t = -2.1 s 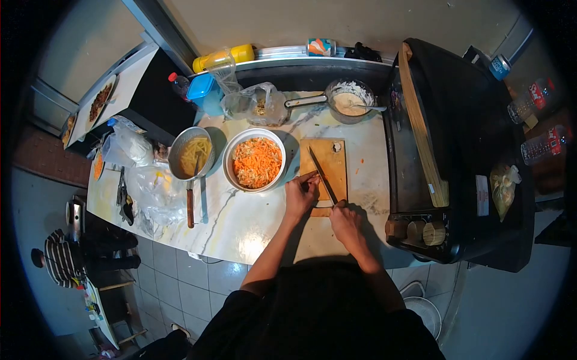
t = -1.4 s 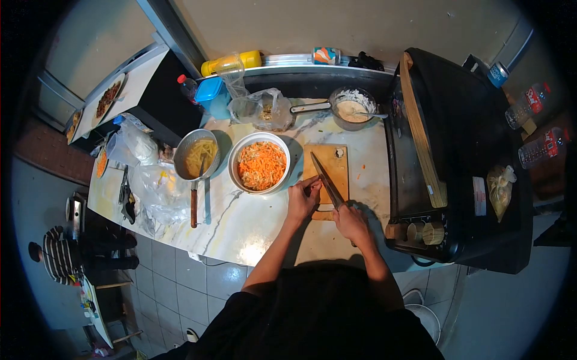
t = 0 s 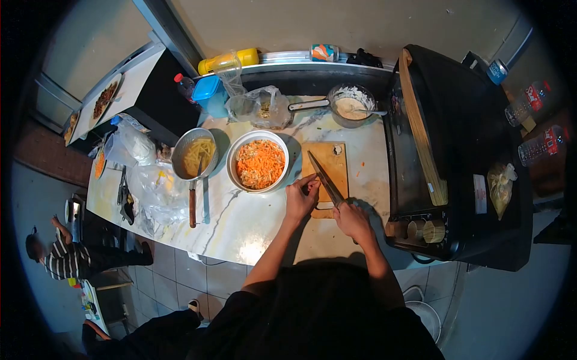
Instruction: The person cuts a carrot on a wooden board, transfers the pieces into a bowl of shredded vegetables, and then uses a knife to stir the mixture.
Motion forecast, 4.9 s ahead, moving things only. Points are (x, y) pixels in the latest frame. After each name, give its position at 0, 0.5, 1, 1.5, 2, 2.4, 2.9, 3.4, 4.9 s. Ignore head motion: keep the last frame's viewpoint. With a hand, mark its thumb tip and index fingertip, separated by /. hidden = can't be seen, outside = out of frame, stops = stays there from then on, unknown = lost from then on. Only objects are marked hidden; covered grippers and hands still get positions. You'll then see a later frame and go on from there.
kitchen knife: (331, 188) (328, 188) (332, 186) (340, 185) (337, 189) (334, 192) (333, 192) (307, 182) (291, 171)
carrot piece: (318, 181) (317, 181) (318, 180) (322, 180) (322, 182) (325, 179) (324, 179) (294, 164) hidden
left hand: (318, 181)/(314, 173) (319, 181)/(315, 173) (317, 182)/(315, 173) (315, 182)/(313, 169) (323, 184)/(317, 168) (325, 182)/(321, 169) (321, 182)/(320, 173) (291, 170)/(289, 162) (250, 166)/(250, 162)
right hand: (334, 209)/(340, 208) (332, 210)/(338, 209) (338, 207)/(346, 206) (344, 205)/(352, 207) (341, 209)/(347, 212) (337, 211)/(341, 215) (336, 213)/(341, 220) (314, 202)/(322, 210) (300, 189)/(311, 190)

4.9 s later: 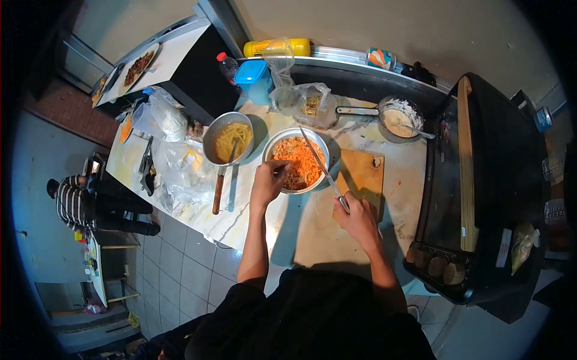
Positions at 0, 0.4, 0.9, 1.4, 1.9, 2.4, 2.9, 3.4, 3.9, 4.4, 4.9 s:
kitchen knife: (329, 178) (336, 181) (370, 196) (368, 198) (368, 197) (367, 195) (363, 196) (362, 196) (363, 202) (368, 200) (368, 203)
left hand: (287, 165)/(287, 160) (294, 163)/(293, 157) (359, 193)/(360, 192) (357, 186)/(355, 183) (353, 188)/(353, 182) (353, 189)/(352, 181) (352, 189)/(351, 181) (354, 189)/(351, 181) (352, 189)/(352, 181) (356, 193)/(357, 184) (362, 190)/(363, 183)
right hand: (335, 199)/(345, 202) (342, 204)/(351, 207) (368, 221)/(373, 228) (366, 221)/(369, 226) (366, 222)/(370, 226) (362, 217)/(365, 224) (359, 218)/(365, 222) (356, 220)/(362, 224) (360, 226)/(368, 227) (365, 225)/(369, 229) (365, 228)/(368, 232)

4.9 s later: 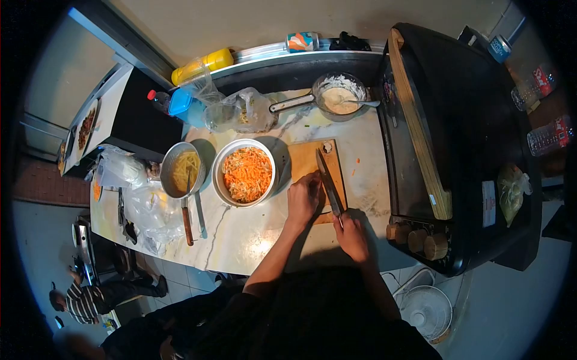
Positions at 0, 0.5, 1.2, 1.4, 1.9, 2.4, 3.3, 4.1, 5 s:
kitchen knife: (331, 191) (333, 190) (332, 187) (333, 186) (333, 187) (333, 186) (336, 175) (350, 181) (336, 182)
left hand: (318, 181)/(317, 174) (314, 182)/(313, 174) (239, 172)/(236, 163) (247, 172)/(243, 163) (304, 192)/(304, 180) (321, 193)/(322, 183) (321, 184)/(316, 168) (334, 187)/(332, 184) (293, 172)/(291, 173)
right hand: (335, 217)/(340, 220) (336, 215)/(341, 219) (335, 211)/(341, 216) (334, 211)/(340, 215) (333, 213)/(340, 213) (333, 215)/(341, 217) (338, 201)/(345, 200) (355, 208)/(358, 209) (344, 209)/(349, 210)

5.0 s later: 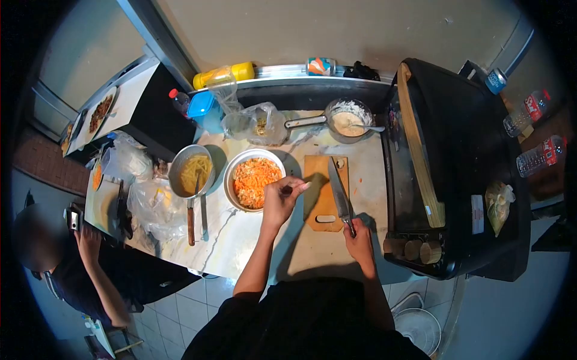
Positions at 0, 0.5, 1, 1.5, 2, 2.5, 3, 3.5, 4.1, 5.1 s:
left hand: (304, 183)/(301, 184) (327, 187)/(326, 185) (323, 186)/(319, 186) (320, 191)/(318, 189) stops
right hand: (345, 223)/(349, 224) (340, 217)/(346, 217) (338, 221)/(344, 221) (335, 222)/(340, 218) (333, 227)/(339, 221) (335, 229)/(339, 223) (331, 230)/(336, 225) (331, 228)/(336, 224) (326, 231)/(330, 227) (332, 227)/(340, 219)

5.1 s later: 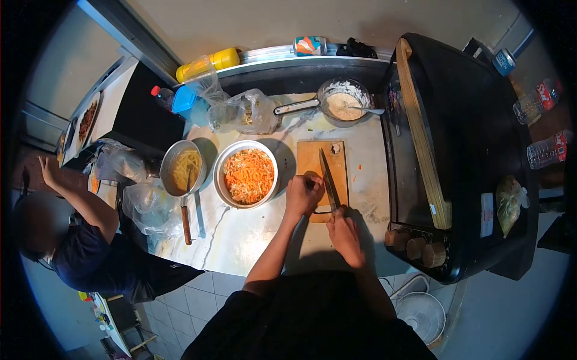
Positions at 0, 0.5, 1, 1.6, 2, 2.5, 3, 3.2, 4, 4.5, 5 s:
kitchen knife: (331, 189) (341, 185) (342, 185) (297, 180) (312, 184) (343, 184) (292, 183) (275, 186) (323, 185) (334, 186) (327, 167)
left hand: (316, 181)/(315, 178) (322, 183)/(320, 177) (322, 179)/(321, 171) (270, 166)/(266, 157) (301, 182)/(301, 172) (319, 173)/(315, 171) (258, 166)/(252, 155) (235, 162)/(250, 153) (242, 163)/(242, 150) (258, 170)/(252, 161) (322, 183)/(323, 175)
right hand: (330, 218)/(339, 210) (341, 215)/(346, 212) (342, 217)/(346, 211) (308, 211)/(313, 211) (317, 215)/(322, 213) (342, 216)/(345, 216) (301, 212)/(309, 212) (285, 212)/(295, 212) (324, 211)/(330, 211) (341, 210)/(348, 207) (329, 191)/(339, 182)

